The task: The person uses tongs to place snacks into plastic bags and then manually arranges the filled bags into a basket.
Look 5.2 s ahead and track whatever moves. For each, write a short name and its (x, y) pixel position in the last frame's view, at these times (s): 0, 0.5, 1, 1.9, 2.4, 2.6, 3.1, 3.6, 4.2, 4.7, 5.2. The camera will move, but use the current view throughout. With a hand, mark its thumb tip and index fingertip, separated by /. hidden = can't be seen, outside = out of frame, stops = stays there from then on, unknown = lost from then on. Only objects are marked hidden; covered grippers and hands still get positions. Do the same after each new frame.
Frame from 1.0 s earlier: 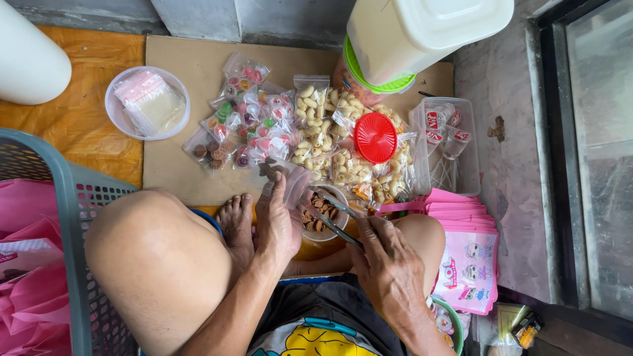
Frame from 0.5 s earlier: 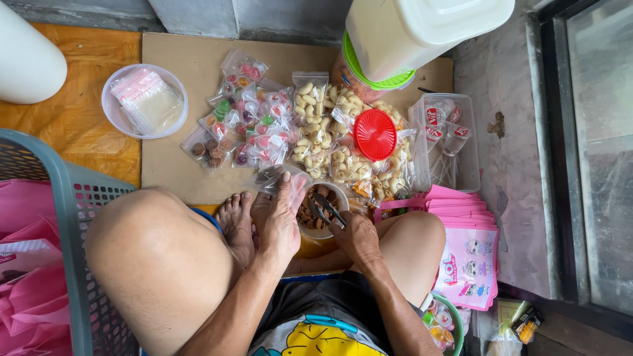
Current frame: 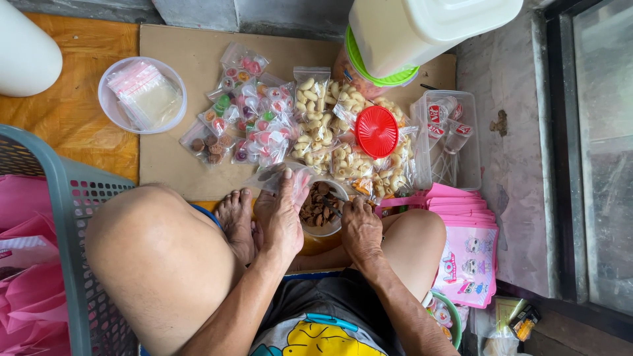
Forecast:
metal tongs: (342, 201) (349, 207) (351, 217) (345, 201) (330, 220) (321, 220) (313, 215) (314, 215) (371, 226) (365, 216) (336, 219)
small clear zip bag: (280, 180) (281, 182) (287, 183) (291, 182) (286, 180) (284, 180) (284, 179) (283, 179) (293, 181) (287, 178) (310, 185)
left hand: (295, 167)/(290, 165) (290, 169)/(290, 169) (289, 173)/(293, 172) (289, 178)/(300, 174) (288, 170)/(302, 170) (286, 168)/(301, 169) (287, 166)/(304, 168) (285, 167)/(302, 167) (293, 178)/(305, 174) (289, 170)/(299, 169) (310, 176)/(321, 180)
right hand: (351, 221)/(350, 209) (363, 225)/(361, 213) (369, 242)/(374, 222) (359, 223)/(366, 196) (332, 237)/(337, 226) (325, 235)/(332, 225) (321, 225)/(329, 224) (329, 224)/(336, 225) (390, 245)/(378, 236) (374, 235)/(376, 216) (328, 235)/(344, 202)

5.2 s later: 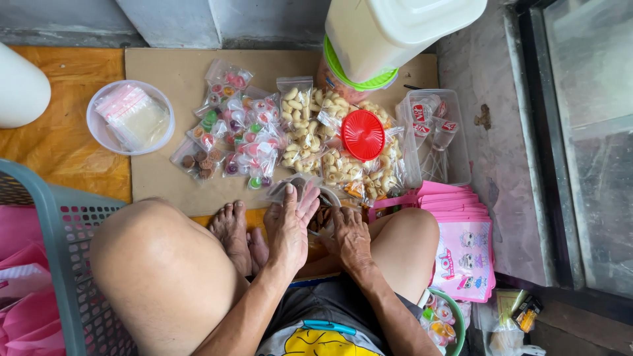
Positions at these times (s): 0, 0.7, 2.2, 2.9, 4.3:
metal tongs: (327, 223) hidden (368, 249) stops
small clear zip bag: (294, 192) (325, 193) (356, 219) (346, 221) (352, 226)
left hand: (293, 183)/(305, 186) (316, 192)/(331, 187) (356, 223)/(348, 206) (354, 222)/(340, 207) (336, 221)/(318, 209)
right hand: (320, 240)/(334, 206) (335, 203)/(337, 209) (379, 217)/(390, 214) (363, 221)/(376, 219) (377, 225)/(394, 226)

